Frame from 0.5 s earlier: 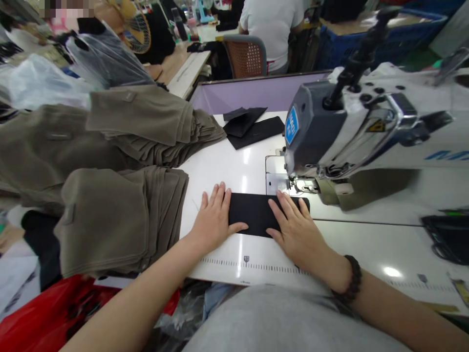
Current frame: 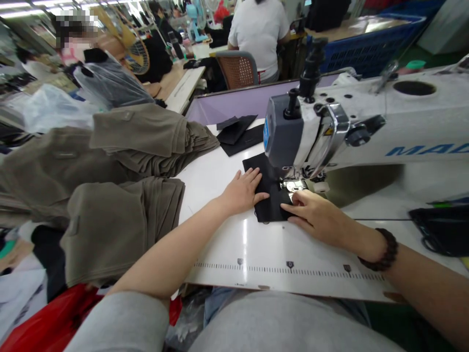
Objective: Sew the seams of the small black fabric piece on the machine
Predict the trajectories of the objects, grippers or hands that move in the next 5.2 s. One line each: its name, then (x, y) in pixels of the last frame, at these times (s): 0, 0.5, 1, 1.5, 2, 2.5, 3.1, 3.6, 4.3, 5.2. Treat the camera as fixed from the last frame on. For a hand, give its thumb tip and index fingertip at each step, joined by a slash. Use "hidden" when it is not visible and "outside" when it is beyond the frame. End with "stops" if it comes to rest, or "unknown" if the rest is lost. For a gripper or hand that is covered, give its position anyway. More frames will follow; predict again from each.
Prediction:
black rectangular fabric piece: (267, 188) (267, 183) (268, 180) (268, 180) (266, 177) (264, 166) (262, 161) (247, 207) (248, 194) (243, 180)
left hand: (265, 194)/(260, 176) (278, 203)/(275, 185) (276, 199)/(274, 183) (275, 199)/(275, 180) (278, 214)/(281, 210) (277, 198)/(280, 194) (277, 191)/(277, 190) (282, 226)/(286, 218) (278, 211)/(282, 205) (276, 187)/(277, 190)
right hand: (290, 216)/(281, 208) (292, 212)/(284, 203) (289, 211)/(283, 200) (289, 211)/(282, 199) (290, 218)/(285, 210) (287, 208)/(284, 197) (287, 207)/(284, 197) (294, 224)/(291, 220) (289, 216)/(286, 207) (339, 194)/(340, 198)

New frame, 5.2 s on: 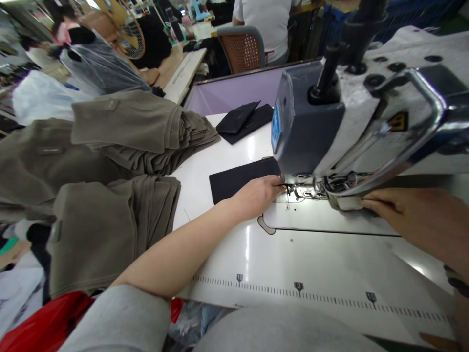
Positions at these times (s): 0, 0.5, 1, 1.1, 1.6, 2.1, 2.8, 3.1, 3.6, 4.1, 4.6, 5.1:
black rectangular fabric piece: (245, 181) (234, 173) (272, 200) (274, 195) (275, 188) (275, 185) (274, 187) (273, 183) (268, 165) (266, 161) (252, 172) (250, 212)
black and olive fabric piece: (388, 191) (393, 208) (400, 234) (396, 242) (390, 234) (386, 229) (384, 229) (383, 230) (378, 229) (380, 229) (380, 230) (383, 232)
left hand: (284, 191)/(285, 193) (225, 165)/(230, 130) (279, 234)/(281, 210) (280, 227)/(282, 204) (277, 218)/(282, 196) (277, 213)/(282, 192) (281, 226)/(292, 222) (283, 225)/(292, 218) (284, 204)/(287, 201) (285, 200)/(286, 198) (277, 204)/(277, 189) (286, 235)/(288, 228)

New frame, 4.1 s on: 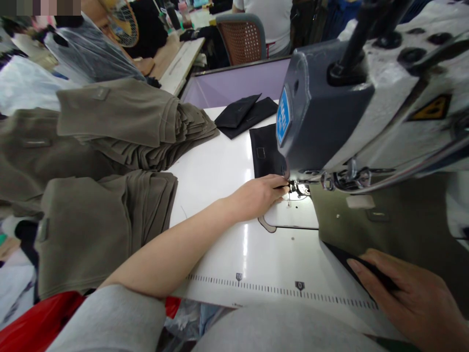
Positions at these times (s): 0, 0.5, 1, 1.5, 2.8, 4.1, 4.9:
black rectangular fabric piece: (267, 156) (253, 168) (251, 209) (252, 199) (248, 178) (237, 140) (237, 140)
black and olive fabric piece: (387, 229) (386, 229) (389, 230) (388, 228) (386, 227) (391, 280) (277, 253)
left hand: (287, 197)/(287, 195) (278, 202)/(278, 186) (288, 233)/(290, 226) (289, 224)/(292, 218) (287, 195)/(288, 193) (297, 275)/(318, 249) (227, 249)/(233, 247)
right hand: (353, 268)/(354, 272) (353, 267)/(354, 272) (353, 266)/(355, 272) (351, 267)/(356, 275) (352, 267)/(351, 267) (343, 336)/outside (324, 270)/(329, 240)

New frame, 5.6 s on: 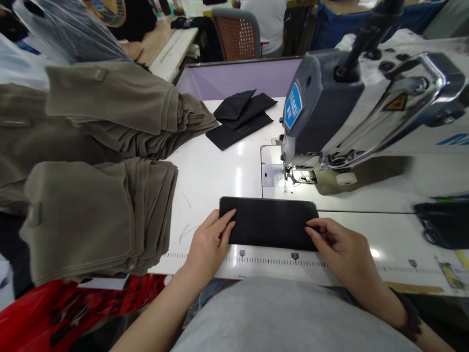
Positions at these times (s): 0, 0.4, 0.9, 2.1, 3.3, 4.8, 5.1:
black and olive fabric piece: (268, 222) (269, 221) (269, 222) (272, 224) (265, 220) (272, 171) (272, 170)
left hand: (230, 222)/(237, 210) (233, 218)/(237, 207) (232, 217)/(236, 209) (228, 214)/(232, 207) (240, 222)/(236, 196) (285, 180)/(284, 168) (284, 179)/(285, 168)

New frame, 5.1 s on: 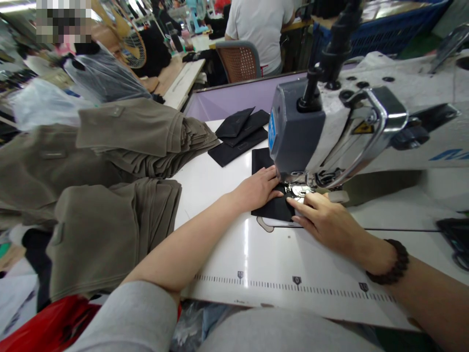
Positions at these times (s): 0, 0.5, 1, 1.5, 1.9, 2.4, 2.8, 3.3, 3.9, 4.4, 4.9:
black and olive fabric piece: (271, 185) (271, 184) (270, 176) (265, 162) (264, 161) (250, 212) (250, 210) (248, 196) (245, 182) (245, 180) (237, 177)
left hand: (283, 194)/(284, 182) (283, 209)/(285, 202) (282, 211)/(284, 204) (282, 196)/(282, 192) (282, 194)/(281, 191) (291, 237)/(286, 222) (286, 234)/(289, 225) (281, 213)/(286, 207) (281, 193)/(282, 193) (274, 195)/(281, 190) (226, 172)/(224, 136)
right hand: (295, 215)/(289, 200) (296, 226)/(290, 214) (295, 220)/(291, 208) (295, 217)/(291, 203) (295, 217)/(291, 203) (298, 229)/(292, 218) (298, 237)/(294, 229) (295, 222)/(292, 210) (295, 219)/(292, 205) (319, 203)/(332, 205) (347, 202)/(344, 198)

